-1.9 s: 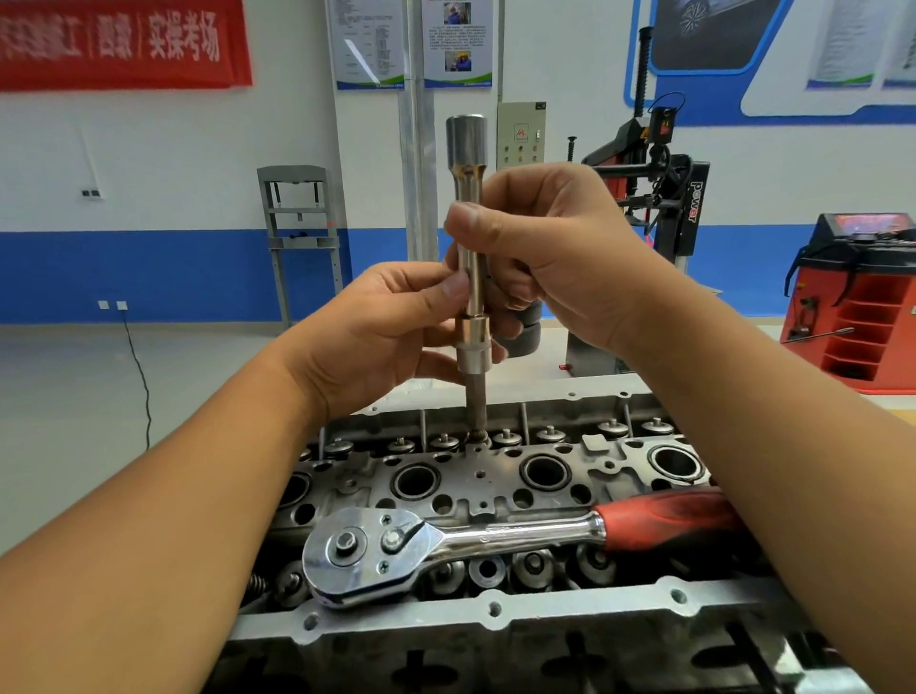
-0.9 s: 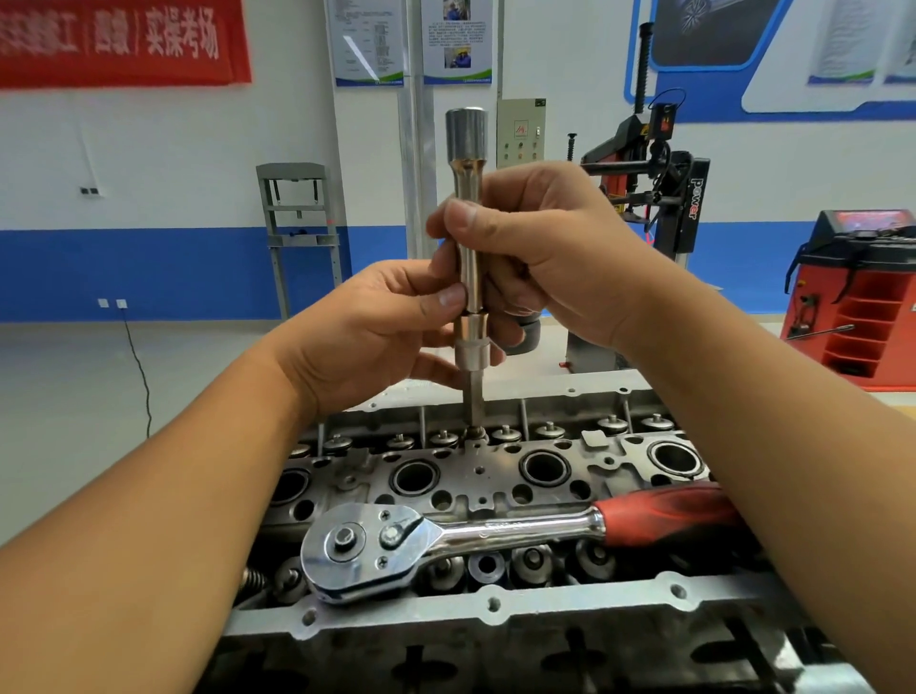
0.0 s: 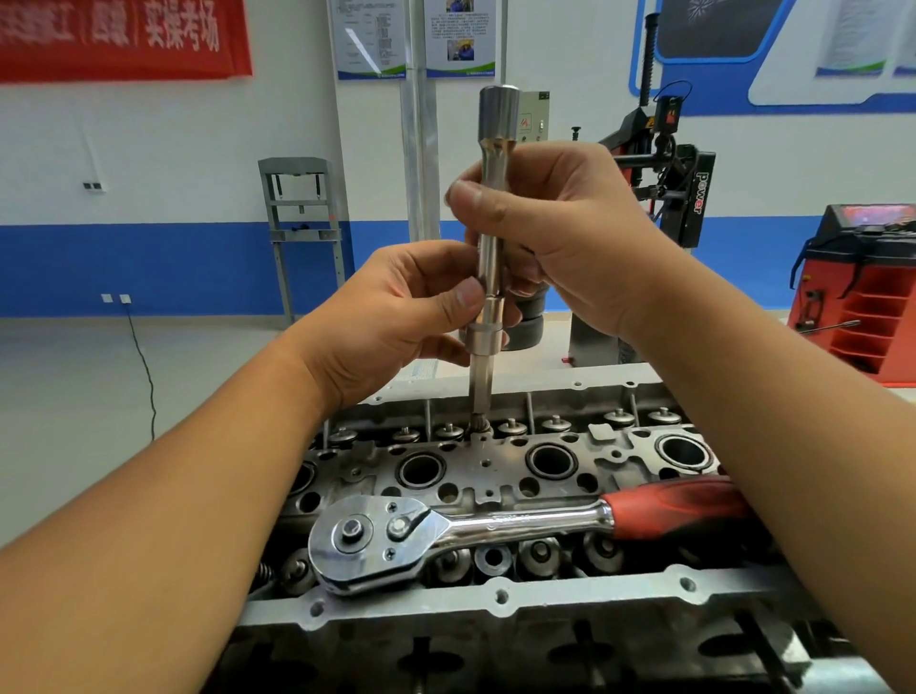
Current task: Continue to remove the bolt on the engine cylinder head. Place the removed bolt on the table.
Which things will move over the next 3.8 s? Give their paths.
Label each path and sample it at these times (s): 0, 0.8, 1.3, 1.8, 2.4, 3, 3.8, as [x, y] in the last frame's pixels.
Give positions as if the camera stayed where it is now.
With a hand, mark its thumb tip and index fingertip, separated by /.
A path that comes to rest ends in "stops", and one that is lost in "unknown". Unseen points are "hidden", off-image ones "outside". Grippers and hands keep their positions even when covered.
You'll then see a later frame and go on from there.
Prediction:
chrome extension bar with bit socket: [491, 258] [493, 263] [495, 250] [503, 232] [495, 108] outside hidden
long dark cylinder head bolt: [481, 426] [483, 427] [483, 422] [482, 417] [484, 371] outside hidden
left hand: [486, 293]/[505, 279] [486, 303]/[514, 293] [482, 313]/[511, 290] [487, 293]/[496, 267] [490, 381]/[499, 379] outside unknown
right hand: [461, 200]/[463, 214] [455, 213]/[469, 226] [462, 172]/[470, 208] [475, 141]/[474, 177] outside/[484, 44] outside unknown

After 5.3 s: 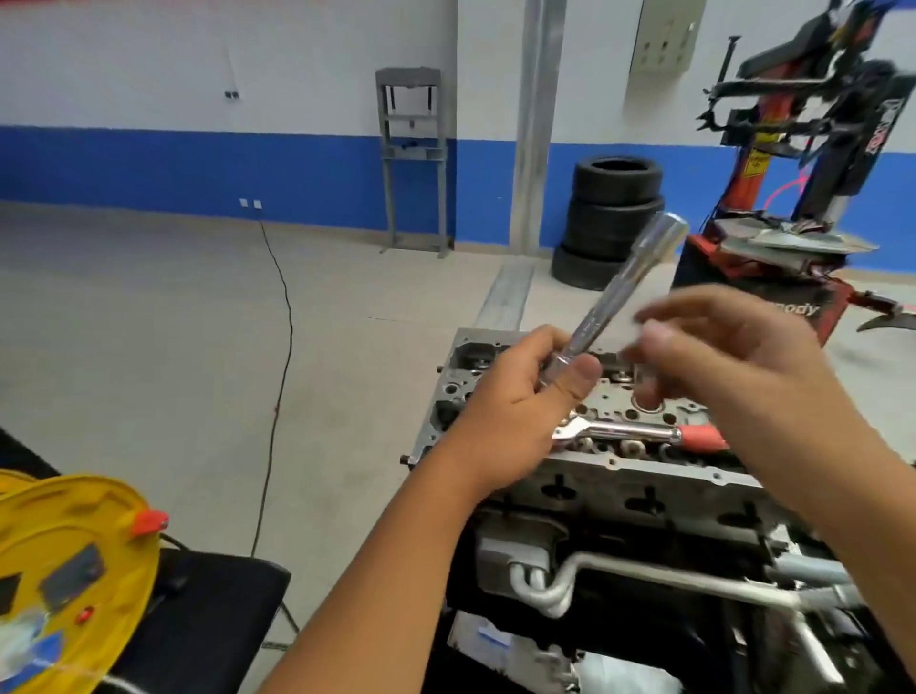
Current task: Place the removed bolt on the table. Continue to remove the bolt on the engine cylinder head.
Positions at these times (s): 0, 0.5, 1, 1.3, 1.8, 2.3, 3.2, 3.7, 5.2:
chrome extension bar with bit socket: [590, 332] [425, 281] [449, 282] [438, 286] [453, 279] [452, 277] [457, 275] [466, 273] [466, 266]
red-handled ratchet wrench: [651, 432] [631, 443] [621, 435] [654, 373] [668, 362] [686, 364] [546, 211] [571, 210] [579, 222]
left hand: [597, 349]/[594, 370] [417, 219]/[433, 244] [444, 227]/[459, 257] [423, 237]/[450, 264] [433, 210]/[464, 258] [437, 201]/[454, 245] [454, 216]/[473, 263] [470, 215]/[479, 265] [457, 199]/[476, 256]
right hand: [630, 337]/[634, 324] [616, 424]/[640, 441] [605, 341]/[582, 305] [616, 269]/[594, 264] [640, 267]/[616, 219] [672, 272]/[652, 227] [464, 182]/[453, 149] [481, 192]/[445, 154] [612, 149]/[649, 192]

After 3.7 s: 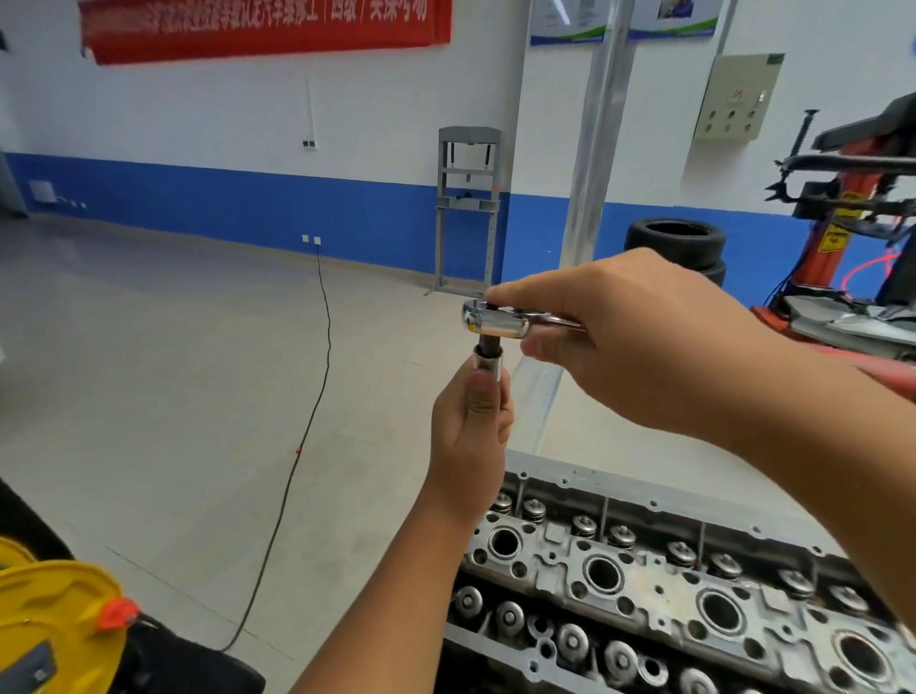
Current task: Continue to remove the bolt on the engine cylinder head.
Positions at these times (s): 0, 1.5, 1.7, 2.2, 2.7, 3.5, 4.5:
chrome extension bar with bit socket: [487, 422] [489, 408] [487, 414] [482, 413] [480, 413] [456, 418] [488, 416]
red-handled ratchet wrench: [630, 336] [646, 349] [645, 347] [632, 334] [616, 317] [531, 294] [721, 315]
left hand: [496, 360]/[507, 402] [483, 330]/[504, 390] [478, 333]/[502, 388] [478, 334]/[501, 388] [478, 339]/[497, 390] [458, 348]/[477, 404] [493, 363]/[514, 403]
right hand: [513, 331]/[473, 278] [694, 292]/[743, 349] [698, 292]/[743, 348] [681, 290]/[717, 333] [652, 269]/[667, 307] [522, 242]/[544, 298] [603, 312]/[593, 271]

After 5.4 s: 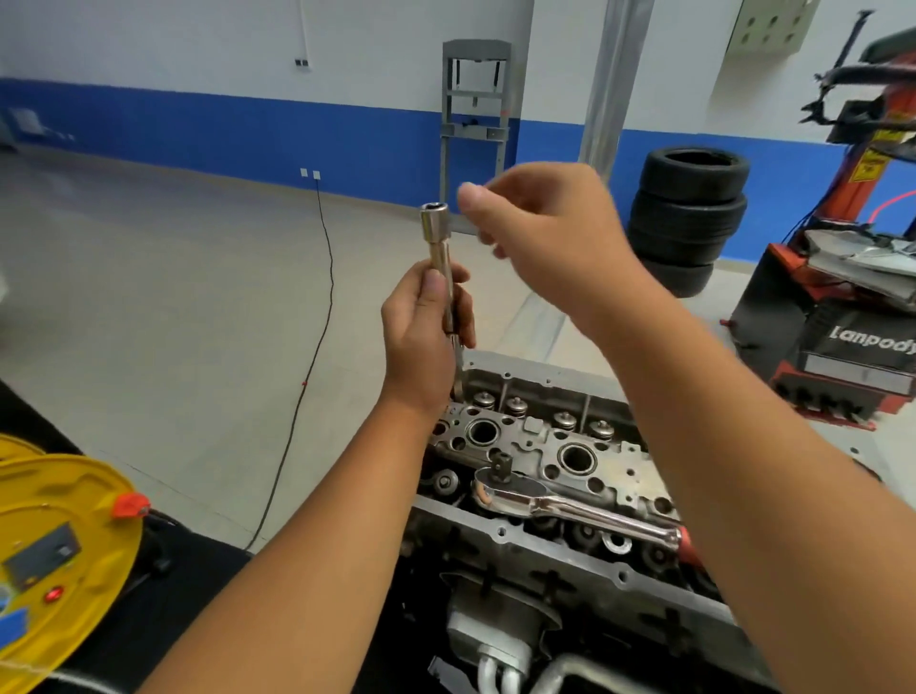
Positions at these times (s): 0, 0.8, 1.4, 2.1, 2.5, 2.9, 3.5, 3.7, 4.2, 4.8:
left hand: [435, 268]/[465, 278] [456, 280]/[467, 259] [449, 281]/[483, 274] [438, 279]/[458, 263] [452, 277]/[471, 256] [442, 277]/[473, 269] [455, 312]/[479, 307] [452, 334]/[469, 314] [459, 326]/[482, 311] [445, 335]/[468, 324]
right hand: [458, 186]/[462, 212] [454, 210]/[451, 234] [460, 209]/[442, 238] [449, 198]/[412, 245] [420, 198]/[446, 221] [460, 196]/[439, 241] [445, 249]/[446, 268] [444, 282]/[457, 288] [438, 279]/[438, 292] [431, 289]/[428, 303]

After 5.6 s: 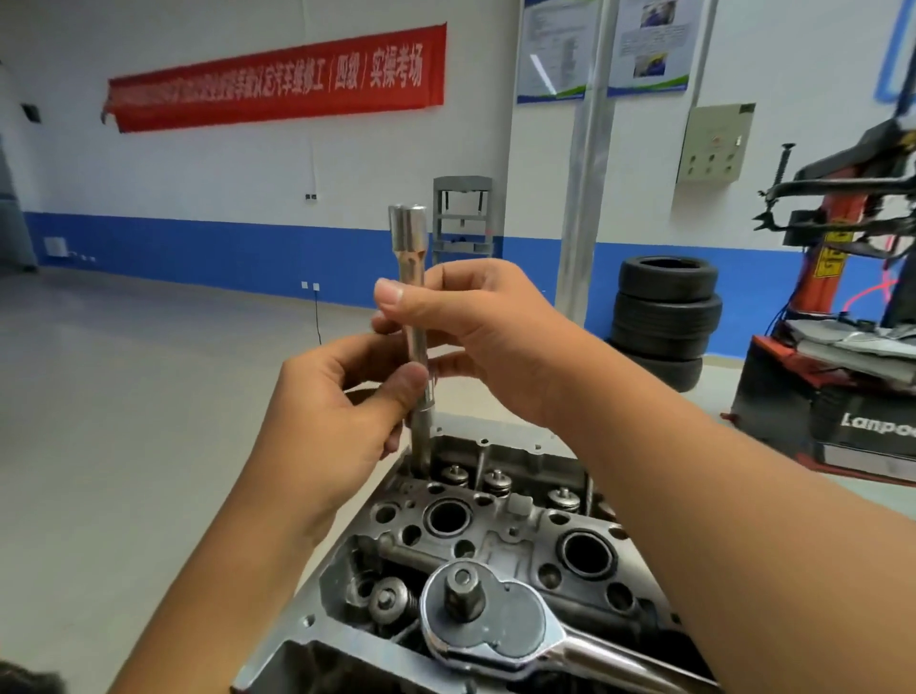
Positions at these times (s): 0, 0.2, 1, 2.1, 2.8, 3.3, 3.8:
left hand: [419, 364]/[428, 342] [419, 368]/[426, 348] [393, 357]/[430, 345] [400, 354]/[423, 339] [408, 367]/[416, 348] [413, 369]/[422, 356] [414, 375]/[405, 349]
right hand: [379, 302]/[406, 322] [368, 310]/[433, 312] [382, 299]/[388, 332] [382, 306]/[390, 328] [372, 326]/[392, 335] [372, 333]/[409, 341] [379, 324]/[403, 328]

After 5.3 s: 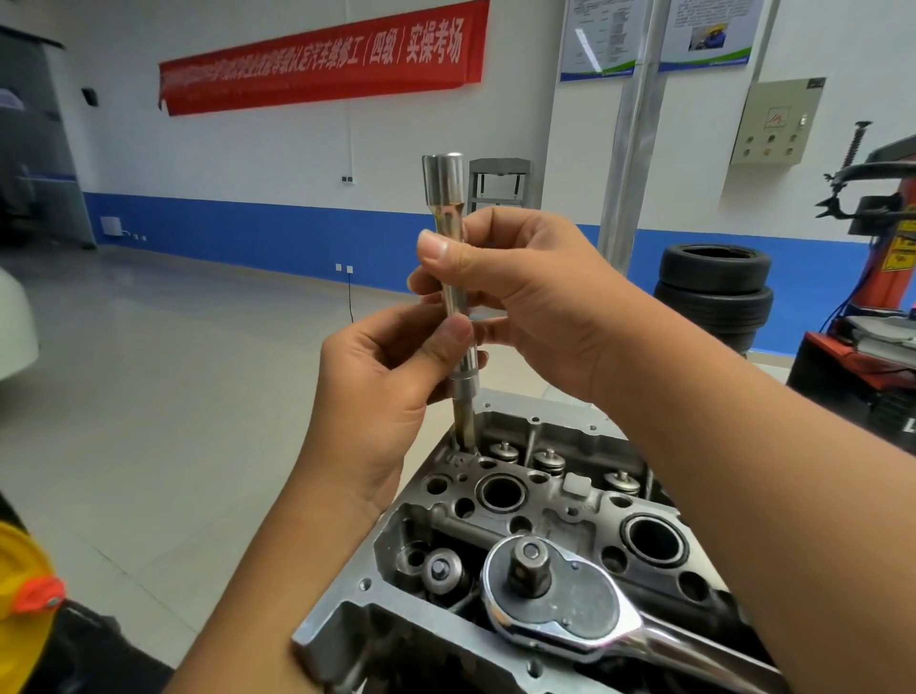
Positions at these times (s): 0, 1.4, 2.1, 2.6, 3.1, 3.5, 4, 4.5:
left hand: [454, 314]/[466, 301] [448, 309]/[448, 289] [432, 291]/[476, 303] [438, 299]/[480, 301] [434, 299]/[481, 300] [435, 293]/[477, 300] [455, 309]/[494, 308] [442, 302]/[480, 299]
right hand: [420, 256]/[440, 270] [407, 245]/[418, 273] [418, 249]/[427, 278] [426, 243]/[438, 273] [433, 239]/[435, 265] [433, 237]/[437, 261] [434, 231]/[453, 253] [440, 219]/[434, 251]

